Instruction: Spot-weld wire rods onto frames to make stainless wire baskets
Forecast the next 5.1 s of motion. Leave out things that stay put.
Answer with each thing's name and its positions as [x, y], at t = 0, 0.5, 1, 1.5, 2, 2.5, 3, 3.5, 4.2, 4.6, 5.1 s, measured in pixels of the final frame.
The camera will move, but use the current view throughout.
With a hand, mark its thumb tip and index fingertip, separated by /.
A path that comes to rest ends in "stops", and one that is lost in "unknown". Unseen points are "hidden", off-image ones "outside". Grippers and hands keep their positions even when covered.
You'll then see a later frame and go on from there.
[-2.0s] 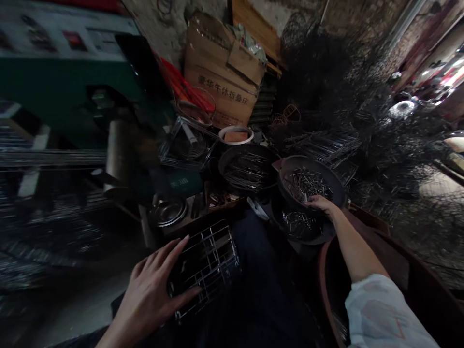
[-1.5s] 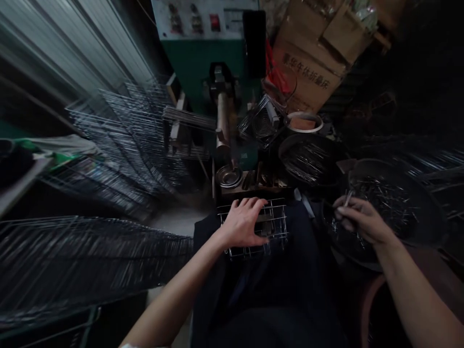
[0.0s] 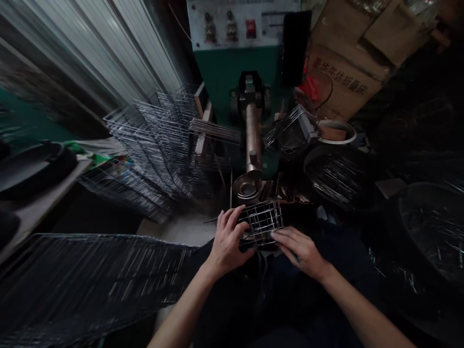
small wire basket: [257, 224] [269, 235] [267, 242] [267, 244] [261, 250] [262, 251] [257, 235] [249, 229] [245, 226] [247, 227] [243, 219]
bunch of short wire rods: [276, 232] [320, 227] [295, 242] [308, 233] [300, 243] [304, 248] [313, 259] [276, 237] [271, 228] [277, 232] [272, 224]
left hand: [252, 242]/[249, 229] [259, 256]/[254, 237] [261, 262]/[256, 243] [256, 264]/[247, 247] [256, 272]/[244, 255] [255, 273]/[242, 255] [259, 254]/[253, 239] [252, 246]/[244, 229] [247, 237]/[239, 215] [248, 236]/[243, 212] [244, 228]/[241, 205]
right hand: [280, 247]/[271, 237] [304, 228]/[301, 227] [290, 244]/[287, 243] [302, 235]/[297, 232] [295, 244]/[292, 243] [297, 247]/[292, 244] [299, 259]/[291, 257] [281, 243]/[269, 235] [272, 232]/[261, 225] [272, 231]/[263, 224] [268, 223]/[259, 215]

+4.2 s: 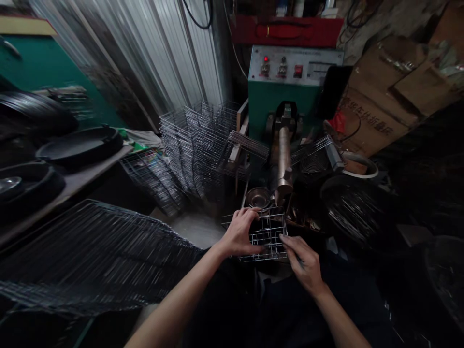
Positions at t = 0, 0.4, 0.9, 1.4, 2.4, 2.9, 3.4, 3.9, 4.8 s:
small wire basket: [262, 236] [264, 237] [261, 229] [262, 230] [261, 209] [262, 207] [257, 208] [291, 239] [300, 225]
bunch of short wire rods: [289, 244] [294, 249] [290, 240] [291, 240] [291, 209] [290, 210] [300, 230] [282, 249] hidden
left hand: [262, 248]/[259, 223] [262, 247]/[262, 222] [260, 238]/[260, 215] [262, 235]/[260, 214] [262, 213]/[261, 194] [257, 213]/[257, 189] [237, 221]/[233, 198] [272, 254]/[267, 215] [282, 242]/[274, 208]
right hand: [288, 248]/[280, 238] [289, 247]/[282, 237] [285, 238]/[278, 228] [285, 234]/[278, 225] [283, 209]/[285, 206] [288, 210]/[289, 209] [294, 235]/[298, 237] [280, 250]/[275, 249] [289, 241]/[276, 234]

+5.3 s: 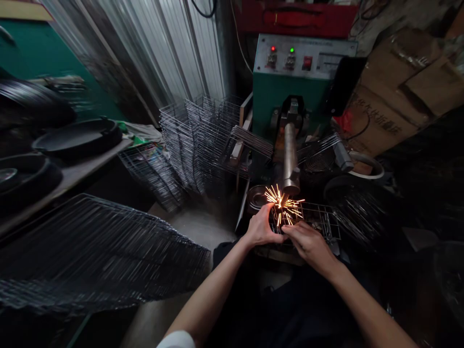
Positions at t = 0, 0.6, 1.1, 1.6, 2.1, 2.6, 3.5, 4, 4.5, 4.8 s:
small wire basket: [304, 222] [299, 213] [294, 204] [288, 210] [271, 210] [290, 242] [305, 230] [303, 226] [304, 224] [298, 214]
bunch of short wire rods: hidden hidden hidden [301, 212] [314, 232] [286, 255] hidden hidden hidden hidden
left hand: [284, 238]/[276, 204] [281, 221]/[275, 195] [281, 213]/[271, 186] [262, 239]/[258, 203] [252, 232]/[245, 205] [278, 257]/[276, 215] [286, 248]/[279, 209] [285, 242]/[277, 205] [285, 236]/[276, 204] [281, 224]/[273, 194]
right hand: [291, 235]/[279, 229] [287, 217]/[283, 216] [291, 207]/[291, 210] [303, 217]/[299, 215] [309, 243]/[317, 244] [283, 257]/[281, 257] [294, 248]/[280, 237] [294, 240]/[280, 233] [292, 234]/[279, 229] [287, 222]/[277, 217]

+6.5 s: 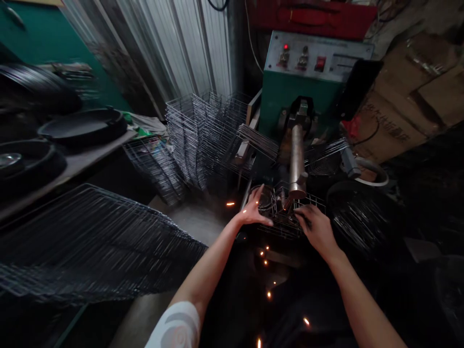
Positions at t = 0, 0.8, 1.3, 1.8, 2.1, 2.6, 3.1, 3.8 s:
small wire basket: [290, 211] [267, 215] [295, 249] [309, 237] [307, 232] [306, 232] [297, 222] [293, 215]
left hand: [270, 226]/[263, 188] [244, 230]/[237, 202] [278, 263]/[281, 221] [286, 249]/[282, 212] [285, 243]/[280, 208] [284, 239]/[279, 206] unknown
right hand: [299, 215]/[294, 214] [295, 270]/[287, 251] [287, 261]/[278, 252] [296, 249]/[284, 240] [293, 242]/[282, 236] [293, 238]/[282, 233] [289, 222]/[283, 218] [292, 214]/[291, 215]

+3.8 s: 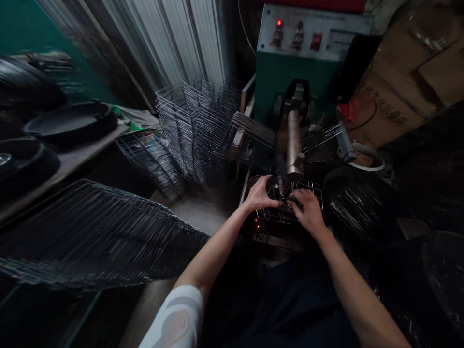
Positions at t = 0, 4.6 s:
left hand: [281, 204]/[273, 176] [289, 213]/[278, 184]
right hand: [289, 200]/[288, 201] [380, 296]/[382, 301]

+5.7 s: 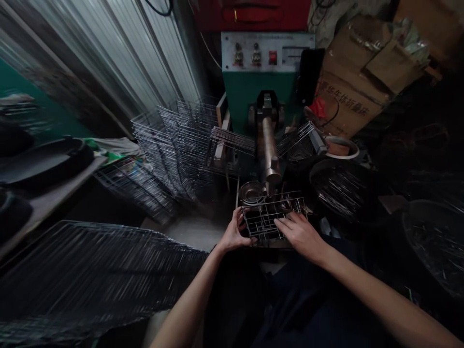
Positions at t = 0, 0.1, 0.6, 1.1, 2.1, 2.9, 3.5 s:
small wire basket: [274, 217] [274, 215] [272, 210] [268, 203] [268, 195] [272, 228] [280, 218]
few short wire rods: [278, 220] [278, 221] [276, 215] [277, 199] [288, 195] [291, 240] [277, 224]
left hand: [256, 241]/[245, 208] [256, 241]/[245, 208] [256, 234]/[244, 204] [254, 223]/[244, 197] [254, 218]/[247, 189] [260, 244]/[260, 206] [267, 234]/[262, 202]
right hand: [286, 229]/[274, 222] [286, 228]/[274, 222] [282, 221]/[272, 215] [275, 205]/[277, 206] [288, 197]/[284, 198] [295, 243]/[288, 239] [286, 233]/[272, 226]

